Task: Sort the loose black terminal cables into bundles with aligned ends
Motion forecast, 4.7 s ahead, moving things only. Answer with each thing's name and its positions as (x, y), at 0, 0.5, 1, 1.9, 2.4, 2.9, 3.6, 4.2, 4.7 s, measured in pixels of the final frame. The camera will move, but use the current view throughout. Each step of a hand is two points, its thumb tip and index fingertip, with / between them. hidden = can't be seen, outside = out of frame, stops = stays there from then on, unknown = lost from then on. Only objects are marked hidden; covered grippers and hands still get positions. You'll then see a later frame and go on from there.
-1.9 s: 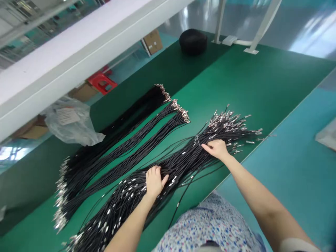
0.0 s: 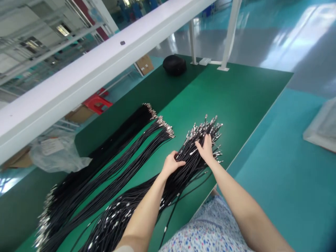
large pile of black terminal cables: (152, 193) (152, 196) (138, 206) stops
small bunch of black terminal cables: hidden (174, 153) (162, 154) (130, 180) (138, 181) (134, 203) (151, 201) (145, 196) (135, 196)
left hand: (185, 162)/(180, 156) (179, 150)/(175, 154) (166, 150)/(166, 153) (132, 179)/(135, 179) (143, 180)/(147, 180) (139, 200)/(146, 201) (155, 198)/(161, 200) (148, 190)/(155, 193) (146, 196)/(147, 198)
right hand: (197, 142)/(204, 133) (219, 146)/(225, 147) unknown

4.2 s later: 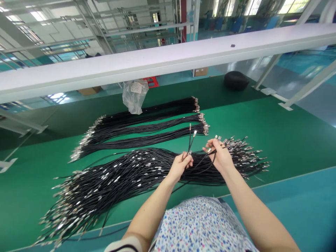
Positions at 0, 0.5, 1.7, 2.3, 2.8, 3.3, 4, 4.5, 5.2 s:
small bunch of black terminal cables: (187, 157) (185, 151) (189, 148) (194, 147) (194, 142) (178, 166) (187, 151) (186, 146) (190, 141)
left hand: (191, 155)/(192, 161) (193, 156)/(189, 159) (191, 155)/(188, 159) (175, 138)/(179, 137) (186, 146)/(187, 141) (191, 162)/(189, 152) (190, 141)/(188, 150) (188, 136)/(195, 138) (200, 135)/(201, 135)
right hand: (213, 140)/(211, 143) (191, 137)/(192, 142) (190, 135)/(190, 139) (186, 143)/(187, 140) (188, 135)/(188, 139) (178, 160)/(174, 160) (221, 156)/(219, 153) (218, 152)/(213, 152) (204, 149)/(200, 150)

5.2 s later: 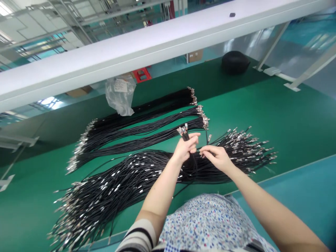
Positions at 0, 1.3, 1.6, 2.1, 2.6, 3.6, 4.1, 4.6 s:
small bunch of black terminal cables: (188, 144) (190, 163) (184, 156) (168, 149) (173, 152) (171, 146) (177, 148) (184, 153)
left hand: (198, 137)/(200, 135) (198, 156)/(197, 163) (189, 146)/(190, 151) (167, 136)/(167, 140) (173, 139)/(174, 144) (171, 131)/(176, 130) (178, 135)/(182, 136) (188, 138)/(188, 145)
right hand: (204, 151)/(201, 153) (201, 162)/(195, 157) (210, 144)/(206, 142) (209, 142)/(206, 140) (206, 144)/(204, 143) (183, 144)/(182, 146) (186, 151)/(187, 158) (228, 149)/(222, 150)

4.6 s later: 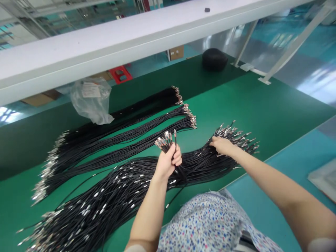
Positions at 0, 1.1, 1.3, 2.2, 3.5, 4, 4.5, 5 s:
small bunch of black terminal cables: (173, 160) (142, 158) (110, 154) (160, 151) (60, 193) (174, 163) (108, 164) (150, 168)
left hand: (176, 143)/(177, 150) (142, 137)/(147, 142) (100, 132)/(109, 141) (164, 134)/(167, 139) (89, 171)/(92, 168) (180, 158)/(184, 152) (110, 151)/(114, 160) (157, 154)/(156, 166)
right hand: (217, 145)/(212, 146) (198, 153)/(195, 151) (196, 155)/(195, 156) (185, 145)/(184, 145) (193, 137)/(204, 135) (188, 149)/(186, 148) (197, 161)/(195, 159) (199, 156)/(195, 155)

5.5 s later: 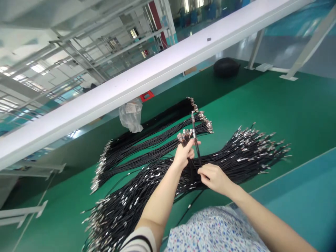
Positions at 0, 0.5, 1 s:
small bunch of black terminal cables: (189, 153) (172, 159) (190, 177)
left hand: (193, 139)/(196, 140) (176, 146)/(178, 147) (195, 173)/(195, 170)
right hand: (203, 173)/(200, 176) (196, 180)/(198, 180) (196, 155)/(200, 152)

